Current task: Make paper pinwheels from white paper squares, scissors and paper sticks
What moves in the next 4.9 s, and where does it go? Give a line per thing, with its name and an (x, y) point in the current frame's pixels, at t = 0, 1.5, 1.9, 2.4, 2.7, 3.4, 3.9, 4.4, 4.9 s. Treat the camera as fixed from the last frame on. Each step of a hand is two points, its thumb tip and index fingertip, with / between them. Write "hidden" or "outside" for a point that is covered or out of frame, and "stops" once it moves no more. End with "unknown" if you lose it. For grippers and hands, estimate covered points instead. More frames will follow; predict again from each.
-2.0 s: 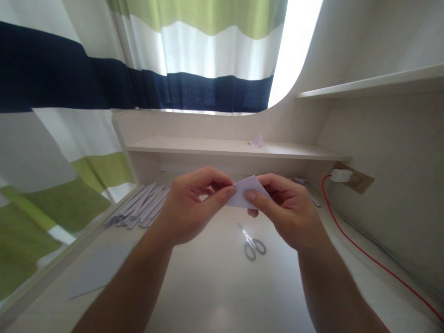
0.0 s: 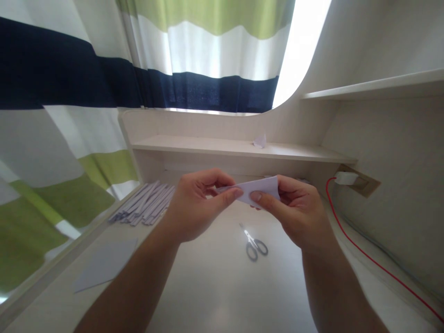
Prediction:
creased white paper square: (255, 190) (253, 193) (252, 192) (249, 187) (250, 182) (257, 173) (247, 181) (245, 186) (246, 185)
left hand: (242, 191)/(238, 194) (244, 181)/(234, 203) (243, 179)/(234, 200) (244, 180)/(236, 200) (253, 189)/(249, 205) (256, 198)/(246, 216) (244, 183)/(236, 203) (243, 183)/(237, 197) (242, 185)/(241, 179)
right hand: (250, 195)/(250, 195) (255, 185)/(252, 195) (253, 185)/(251, 197) (253, 185)/(255, 201) (256, 182)/(256, 197) (265, 173)/(263, 189) (258, 179)/(254, 193) (255, 183)/(252, 187) (254, 186)/(254, 182)

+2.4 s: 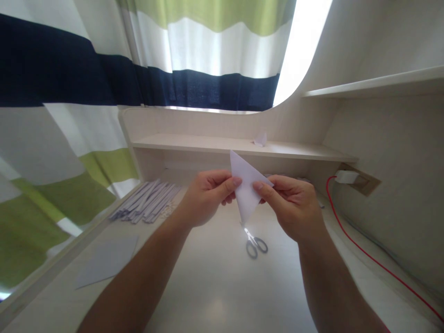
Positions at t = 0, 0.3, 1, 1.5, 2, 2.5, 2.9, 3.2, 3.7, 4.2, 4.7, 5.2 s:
creased white paper square: (248, 185) (250, 180) (257, 171) (246, 179) (245, 184) (246, 183) (245, 192) (246, 192) (246, 192) (248, 193) (248, 189) (249, 187)
left hand: (244, 178)/(235, 198) (253, 187)/(248, 203) (256, 196)/(246, 214) (244, 181)/(236, 201) (243, 180)/(237, 195) (242, 183)/(240, 177) (238, 180)/(241, 178) (235, 181)/(242, 181) (242, 183)/(242, 180) (235, 185)/(243, 184) (241, 187)/(254, 183) (237, 193)/(251, 198)
right hand: (253, 183)/(255, 199) (256, 180)/(256, 195) (265, 171)/(263, 188) (257, 177)/(253, 191) (255, 181)/(252, 185) (254, 184)/(254, 180) (255, 183)/(255, 178) (259, 183)/(255, 177) (254, 184)/(254, 180) (261, 184)/(258, 179) (264, 180)/(259, 175) (262, 180)/(260, 175)

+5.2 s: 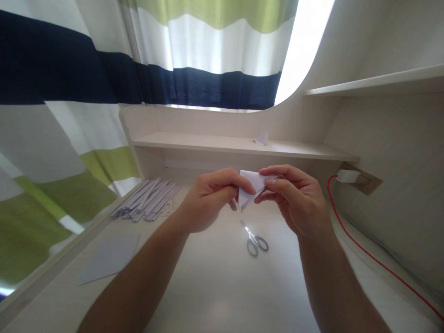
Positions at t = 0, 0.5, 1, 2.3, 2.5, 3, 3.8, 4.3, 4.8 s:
creased white paper square: (251, 185) (253, 182) (253, 178) (260, 180) (258, 182) (259, 182) stops
left hand: (238, 191)/(253, 196) (249, 189)/(257, 181) (240, 186)/(250, 187) (247, 181)/(246, 177) (246, 180)/(244, 178) (248, 181)/(246, 174) (243, 182)/(243, 178) (245, 184)/(240, 180) (239, 184)/(239, 182)
right hand: (264, 178)/(262, 174) (262, 175)/(266, 169) (263, 177)/(267, 170) (252, 185)/(250, 179) (256, 183)/(250, 175) (263, 181)/(252, 173) (259, 183)/(251, 174) (258, 184)/(251, 174) (257, 184)/(249, 178)

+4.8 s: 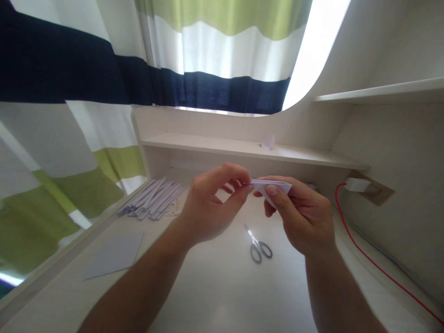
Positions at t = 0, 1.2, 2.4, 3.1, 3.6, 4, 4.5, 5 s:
creased white paper square: (271, 189) (275, 191) (266, 192) (261, 196) (261, 197) (260, 193) (240, 226) (235, 229)
left hand: (248, 188)/(249, 186) (253, 190)/(253, 187) (246, 189)/(247, 187) (255, 196)/(253, 196) (254, 192)/(252, 195) (252, 187)/(245, 194) (235, 221)/(228, 225) (230, 226)/(224, 230)
right hand: (266, 189)/(259, 182) (264, 191)/(257, 187) (266, 189)/(263, 188) (261, 194)/(259, 195) (265, 189)/(260, 191) (264, 189)/(257, 199) (243, 229)/(243, 236) (240, 239)/(244, 245)

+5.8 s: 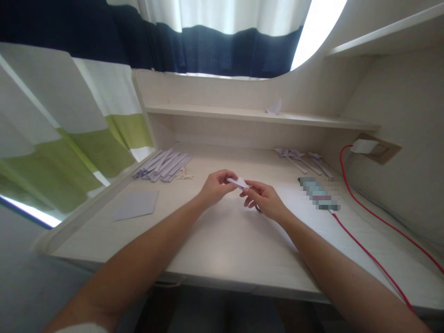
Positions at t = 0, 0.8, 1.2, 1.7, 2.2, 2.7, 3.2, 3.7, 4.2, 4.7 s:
creased white paper square: (239, 182) (246, 180) (246, 179) (247, 183) (245, 187) (245, 190) (247, 184) (242, 184) (236, 164) (235, 106)
left hand: (237, 186)/(237, 181) (238, 185)/(238, 185) (239, 177)/(236, 181) (241, 179)/(237, 180) (243, 181)/(239, 181) (243, 181)/(238, 179) (248, 186)/(243, 184) (246, 182)/(241, 183) (237, 163)/(236, 163) (237, 98)/(236, 105)
right hand: (242, 190)/(239, 183) (250, 181)/(251, 190) (247, 186)/(251, 186) (249, 194)/(247, 187) (249, 190)/(246, 190) (247, 193)/(245, 192) (249, 187)/(248, 188) (250, 186)/(248, 188) (265, 206)/(269, 204) (263, 209)/(265, 204)

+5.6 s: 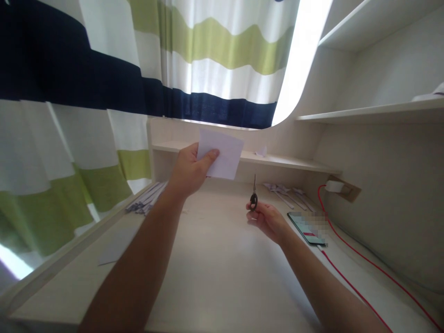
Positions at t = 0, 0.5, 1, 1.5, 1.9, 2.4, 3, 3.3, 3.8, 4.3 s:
creased white paper square: (219, 154) (214, 151) (218, 153) (218, 151) (221, 150) (227, 152) (229, 153) (228, 154) (225, 156) (227, 159)
black-handled scissors: (254, 196) (251, 176) (260, 189) (256, 196) (251, 201) stops
left hand: (220, 150)/(218, 151) (216, 146)/(213, 148) (220, 149)/(216, 149) (218, 145)/(215, 148) (221, 147)/(219, 147) (226, 149)/(223, 150) (220, 148)/(222, 155) (219, 149)/(218, 164) (218, 150)/(215, 167) (221, 153)/(217, 169)
right hand: (251, 202)/(250, 207) (248, 191)/(243, 191) (246, 206)/(248, 211) (247, 215)/(254, 212) (244, 223)/(247, 221) (244, 220)/(247, 219) (245, 218)/(252, 219) (245, 221)/(257, 219) (242, 220)/(260, 221) (242, 219)/(259, 219)

